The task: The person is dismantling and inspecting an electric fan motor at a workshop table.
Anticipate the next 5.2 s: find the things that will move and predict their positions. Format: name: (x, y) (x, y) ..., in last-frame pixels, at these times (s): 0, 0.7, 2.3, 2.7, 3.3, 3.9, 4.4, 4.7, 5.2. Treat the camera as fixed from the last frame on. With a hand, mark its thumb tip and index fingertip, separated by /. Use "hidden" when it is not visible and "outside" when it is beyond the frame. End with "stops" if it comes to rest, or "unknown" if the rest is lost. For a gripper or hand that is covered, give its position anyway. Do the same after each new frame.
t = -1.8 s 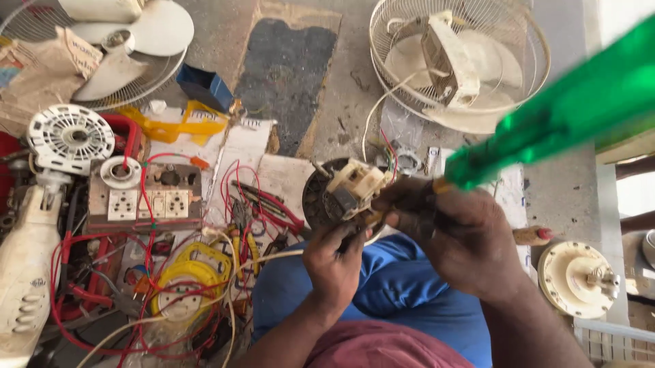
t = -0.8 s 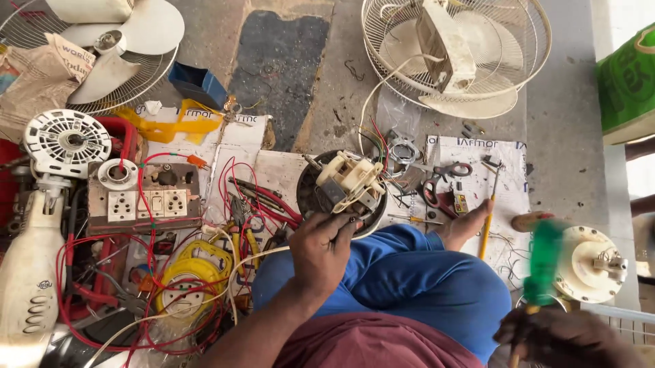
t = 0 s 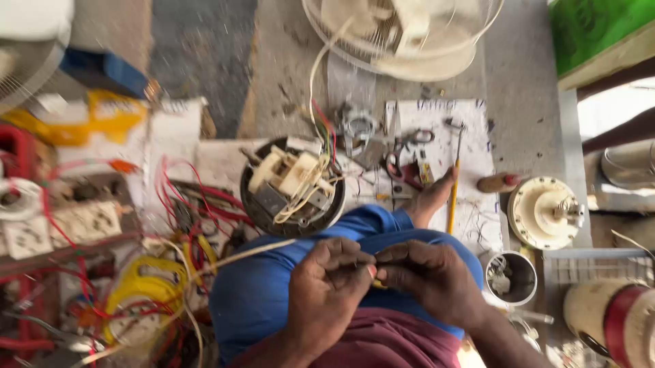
green-handled screwdriver: (380, 284) (380, 284) hidden hidden (447, 153) (393, 191) (351, 163) (376, 129) (391, 130)
fan motor with cream gearbox: (290, 186) (290, 186) (298, 163) (303, 160) (314, 185) (306, 190) (294, 177) (286, 168) (294, 174)
left hand: (368, 268)/(358, 250) (325, 214)/(266, 152) (350, 199)/(355, 193) (341, 199)/(354, 188) (314, 137)/(311, 128) (309, 162)/(296, 131) (366, 199)/(329, 162) (345, 205)/(348, 180) (349, 197)/(333, 174)
right hand: (380, 279)/(375, 265) (367, 224)/(372, 222) unknown

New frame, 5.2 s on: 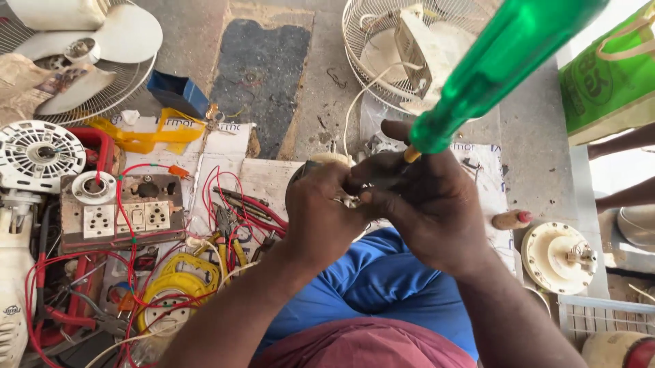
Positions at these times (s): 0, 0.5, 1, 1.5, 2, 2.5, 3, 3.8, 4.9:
green-handled screwdriver: (432, 131) (444, 126) (400, 134) (395, 142) (435, 136) (417, 133) (371, 132) (382, 117) (374, 128)
fan motor with cream gearbox: (333, 176) (344, 187) (337, 187) (341, 190) (339, 191) (339, 190) (334, 183) (329, 186) (303, 179)
left hand: (382, 197)/(368, 177) (383, 208)/(359, 174) (380, 204)/(365, 191) (382, 208)/(363, 166) (372, 204)/(358, 168) (382, 204)/(348, 188) (373, 208)/(363, 169) (362, 201)/(354, 182) (338, 217)/(333, 209)
right hand: (375, 197)/(390, 126) (382, 192)/(415, 110) (378, 200)/(412, 116) (375, 202)/(413, 114) (373, 197)/(409, 110) (369, 198)/(404, 112) (367, 195)/(400, 108) (360, 196)/(390, 114) (366, 186)/(367, 159)

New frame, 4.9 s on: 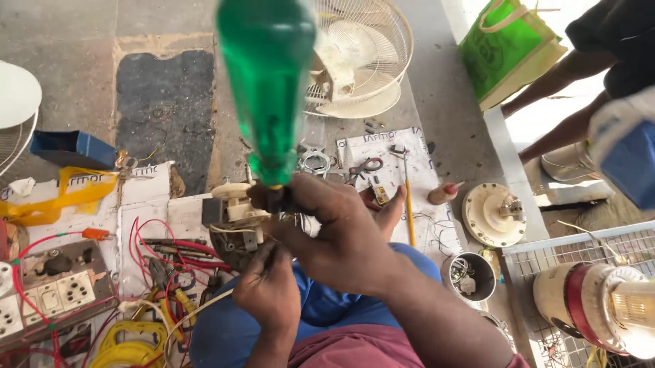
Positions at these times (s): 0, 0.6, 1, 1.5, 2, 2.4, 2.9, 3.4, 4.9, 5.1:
green-handled screwdriver: (272, 164) (231, 175) (257, 184) (433, 260) (342, 324) stops
fan motor with cream gearbox: (235, 219) (229, 233) (232, 232) (255, 228) (255, 229) (261, 228) (254, 231) (247, 234) (250, 234) (253, 234)
left hand: (281, 247)/(275, 241) (271, 251)/(261, 241) (265, 243)/(266, 234) (284, 246)/(283, 238) (289, 249)/(289, 246) (293, 251)/(294, 247) (313, 276)/(297, 259) (326, 281)/(289, 251) (344, 285)/(290, 239) (348, 286)/(293, 239)
right hand: (268, 231)/(262, 203) (264, 239)/(262, 205) (276, 243)/(278, 218) (474, 257)/(459, 230) (415, 333)/(412, 333) (305, 261)/(292, 239) (304, 250)/(301, 236) (304, 247)/(302, 234) (317, 250)/(317, 235) (317, 249)/(315, 236)

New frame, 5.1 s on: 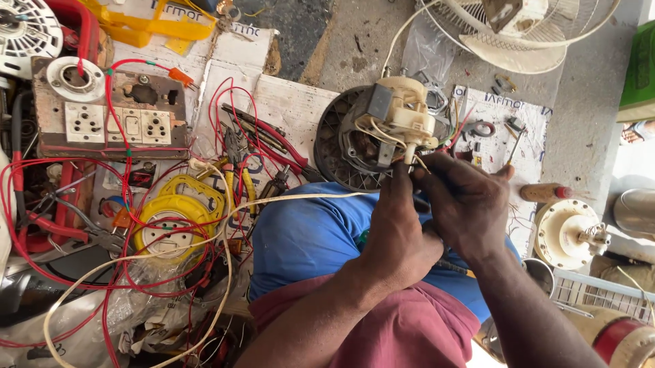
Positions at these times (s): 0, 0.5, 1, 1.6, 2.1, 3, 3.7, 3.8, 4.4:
fan motor with cream gearbox: (392, 125) (392, 121) (391, 123) (390, 104) (390, 104) (390, 104) (390, 104) (390, 104) (409, 84)
long thin motor screw: hidden hidden (419, 163) (409, 214) (408, 218) (412, 235) hidden hidden hidden
left hand: (437, 228)/(403, 152) (428, 223)/(409, 161) (419, 227)/(413, 168) (405, 217)/(404, 206) (401, 207)/(401, 207) (409, 236)/(409, 232) (408, 203)/(389, 202) (387, 212)/(369, 205) (435, 119)/(431, 45)
right hand: (422, 176)/(426, 160) (435, 179)/(435, 166) (427, 173)/(418, 165) (423, 220)/(415, 211) (419, 228)/(414, 220) (417, 249)/(410, 239) (434, 210)/(424, 205) (446, 189)/(436, 187) (473, 147)/(454, 145)

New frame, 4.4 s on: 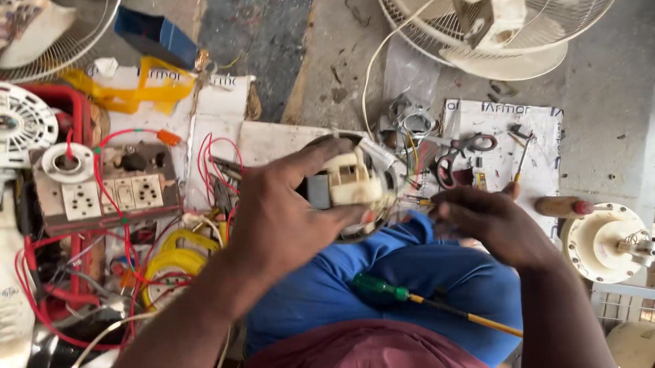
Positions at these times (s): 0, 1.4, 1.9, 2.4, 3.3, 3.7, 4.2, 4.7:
fan motor with cream gearbox: (346, 188) (326, 199) (325, 193) (337, 201) (335, 215) (332, 213) (340, 206) (344, 213)
silver cylindrical capacitor: (376, 155) (376, 155) (376, 155) (376, 155) (376, 155) (376, 155) (342, 151) (315, 180)
left hand: (374, 221)/(357, 155) (364, 227)/(318, 169) (355, 217)/(311, 158) (362, 237)/(325, 176) (339, 249)/(297, 200) (335, 235)/(325, 213) (321, 231)/(302, 207) (316, 237)/(275, 192)
right hand: (444, 210)/(430, 204) (339, 236)/(328, 171) (329, 234)/(331, 165) (337, 231)/(345, 153) (362, 238)/(353, 148) (352, 186)/(340, 161) (356, 177)/(347, 171) (358, 186)/(373, 175)

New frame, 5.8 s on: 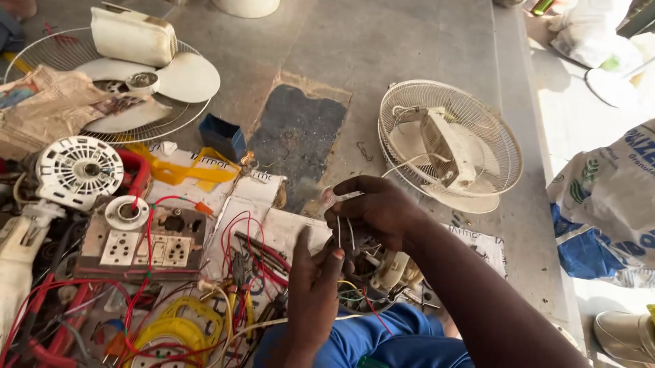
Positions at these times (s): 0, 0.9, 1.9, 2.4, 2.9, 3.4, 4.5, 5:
fan motor with cream gearbox: (384, 271) (384, 271) (384, 261) (382, 258) (390, 257) (391, 252) (379, 247) (315, 246)
silver cylindrical capacitor: (333, 200) (236, 246) (251, 267) stops
left hand: (340, 253)/(312, 223) (258, 240)/(244, 231) (362, 279)/(358, 264) (362, 247)/(354, 247) (362, 247)/(348, 249) (363, 257)/(355, 253) (365, 283)/(366, 265) (327, 261)/(309, 236)
right hand: (335, 212)/(330, 199) (386, 239)/(375, 220) (390, 288)/(406, 233) (375, 279)/(411, 239) (379, 277)/(410, 235) (380, 278)/(414, 241) (390, 265)/(396, 199) (337, 240)/(339, 198)

